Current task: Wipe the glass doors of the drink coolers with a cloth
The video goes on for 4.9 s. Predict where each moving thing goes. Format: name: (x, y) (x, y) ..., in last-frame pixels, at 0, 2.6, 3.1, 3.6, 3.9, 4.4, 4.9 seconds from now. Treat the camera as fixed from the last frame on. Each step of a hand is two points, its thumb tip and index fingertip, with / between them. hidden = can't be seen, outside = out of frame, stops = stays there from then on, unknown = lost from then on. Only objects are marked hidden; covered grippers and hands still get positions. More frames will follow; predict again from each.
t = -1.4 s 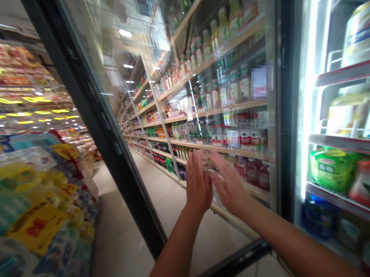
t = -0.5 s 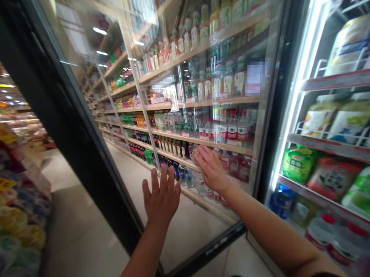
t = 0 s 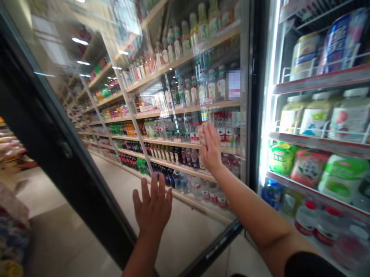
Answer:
small crumpled beige cloth: (203, 133) (191, 276) (193, 262) (195, 251) (213, 176) (185, 158) (180, 154)
right hand: (206, 146)/(204, 129) (185, 268)/(185, 259) unknown

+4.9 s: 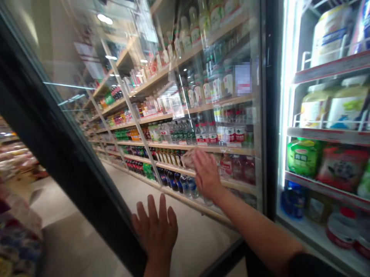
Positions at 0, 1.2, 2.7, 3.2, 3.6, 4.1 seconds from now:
small crumpled beige cloth: (191, 159) (152, 166) (179, 194) (176, 186) (212, 178) (237, 161)
left hand: (169, 205)/(162, 195) (170, 181)/(166, 167) (179, 208)/(180, 192) (184, 215)/(177, 206) (173, 186)/(159, 174) (173, 186)/(159, 174)
right hand: (198, 171)/(192, 157) (214, 183)/(219, 171) (216, 187)/(220, 172) (186, 205)/(179, 187) (214, 189)/(211, 179) (236, 173)/(242, 159)

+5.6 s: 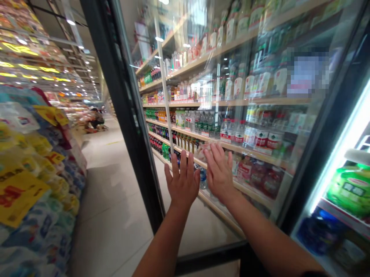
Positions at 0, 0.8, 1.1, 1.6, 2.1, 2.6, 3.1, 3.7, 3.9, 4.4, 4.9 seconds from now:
small crumpled beige cloth: (206, 150) (206, 149) (216, 141) (211, 149) (239, 139) (268, 135) (270, 137) (220, 137) (207, 135) (177, 140) (196, 126)
right hand: (212, 162)/(208, 145) (215, 161)/(211, 144) (220, 156)/(219, 137) (220, 160)/(217, 144) (240, 156)/(243, 139) (263, 150)/(274, 134) (266, 150)/(278, 135) (224, 153)/(223, 135) (214, 151)/(211, 131) (188, 153)/(175, 140) (206, 144)/(195, 129)

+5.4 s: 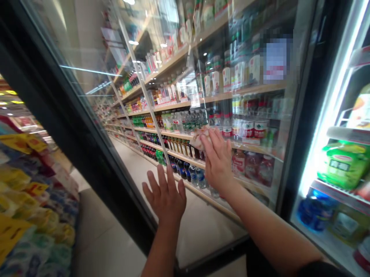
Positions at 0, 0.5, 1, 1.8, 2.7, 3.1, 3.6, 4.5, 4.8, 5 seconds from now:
small crumpled beige cloth: (200, 138) (221, 138) (238, 137) (264, 139) (270, 137) (244, 134) (199, 152) (183, 173) (186, 191) (160, 185)
left hand: (180, 180)/(169, 168) (181, 181)/(169, 168) (180, 180)/(169, 169) (180, 181)/(169, 169) (180, 180)/(170, 170) (180, 180)/(170, 170) (181, 181)/(169, 170) (196, 199)/(193, 186) (194, 202)/(197, 192) (174, 195)/(170, 184)
right hand: (210, 153)/(201, 134) (223, 151)/(224, 131) (238, 151)/(241, 132) (259, 149)/(269, 132) (266, 146)/(276, 130) (245, 146)/(249, 126) (208, 165)/(197, 149) (198, 187)/(193, 169) (226, 166)/(232, 151) (225, 168)/(231, 153)

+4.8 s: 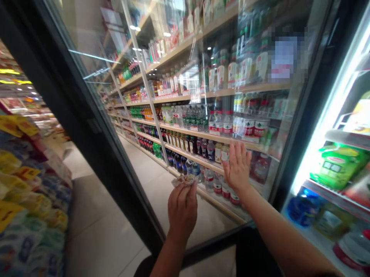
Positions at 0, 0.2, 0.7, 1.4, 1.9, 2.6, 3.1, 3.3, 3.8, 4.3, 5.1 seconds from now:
small crumpled beige cloth: (185, 182) (160, 174) (166, 184) (206, 186) (165, 197) (163, 184) (188, 180) (192, 183) (204, 198) (240, 184) (257, 171)
left hand: (192, 193)/(196, 183) (173, 185)/(171, 173) (185, 195)/(180, 184) (216, 200)/(215, 186) (180, 203)/(177, 191) (185, 192)/(173, 179) (190, 206)/(177, 191) (181, 187)/(177, 174) (183, 186)/(175, 173) (185, 184)/(179, 173) (185, 183)/(179, 173)
right hand: (225, 161)/(233, 146) (224, 163)/(232, 147) (223, 163)/(232, 148) (225, 163)/(233, 148) (226, 164)/(234, 149) (227, 166)/(235, 150) (197, 194)/(190, 186) (198, 195)/(192, 188) (203, 205)/(195, 194) (240, 183)/(251, 169) (259, 170)/(271, 156)

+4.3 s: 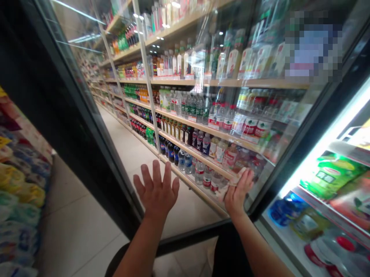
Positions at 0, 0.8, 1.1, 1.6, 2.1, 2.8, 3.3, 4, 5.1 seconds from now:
small crumpled beige cloth: (234, 183) (254, 172) (255, 149) (232, 154) (208, 163) (190, 157) (183, 158) (207, 141) (245, 143)
right hand: (234, 181)/(248, 169) (256, 171)/(271, 159) (257, 151)/(272, 134) (233, 158)/(245, 137) (211, 166)/(215, 147) (192, 168)/(182, 153) (187, 169)/(175, 153) (205, 157)/(198, 139) (244, 144)/(259, 124)

